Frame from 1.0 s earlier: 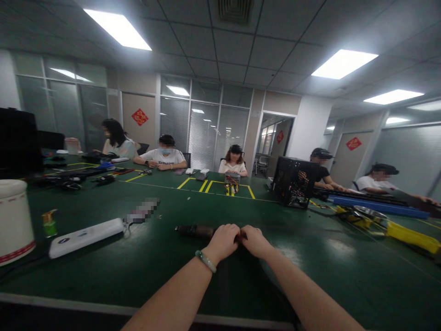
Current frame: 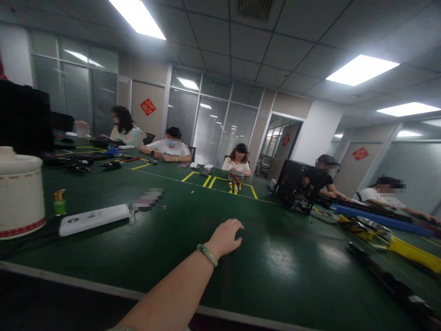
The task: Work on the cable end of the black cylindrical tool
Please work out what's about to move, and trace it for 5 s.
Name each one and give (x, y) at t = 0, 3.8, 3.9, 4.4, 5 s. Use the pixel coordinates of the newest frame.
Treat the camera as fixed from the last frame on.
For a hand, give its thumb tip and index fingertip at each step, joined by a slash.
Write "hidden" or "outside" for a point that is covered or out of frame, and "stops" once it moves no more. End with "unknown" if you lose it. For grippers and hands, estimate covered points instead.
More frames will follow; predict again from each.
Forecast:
black cylindrical tool with cable: hidden (235, 237) (235, 237) (223, 226) (215, 227)
left hand: (242, 238)/(245, 230) (247, 244)/(246, 236) (247, 244)/(245, 236) (235, 237)/(237, 222) (230, 237)/(230, 226)

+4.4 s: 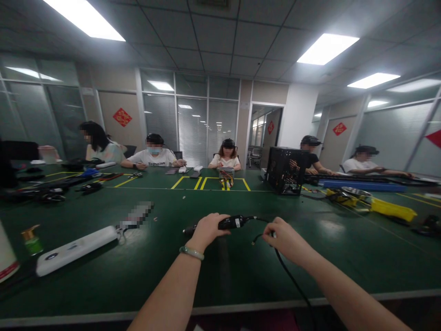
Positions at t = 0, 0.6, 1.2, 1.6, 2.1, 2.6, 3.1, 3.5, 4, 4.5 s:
black cylindrical tool with cable: (216, 225) (209, 227) (212, 229) (213, 228) (213, 227) (211, 229) (208, 227) stops
left hand: (230, 233)/(229, 218) (226, 234)/(224, 223) (239, 227)/(243, 226) (249, 235)/(251, 234) (266, 240)/(268, 245) (272, 264)/(265, 267) (240, 223)/(239, 219) (239, 230)/(241, 227) stops
right hand: (264, 235)/(266, 238) (247, 226)/(248, 229) (252, 226)/(253, 227) (255, 212)/(255, 217) (255, 213)/(256, 217) (249, 225)/(250, 226) (248, 225)/(246, 227) (249, 229)/(247, 230) stops

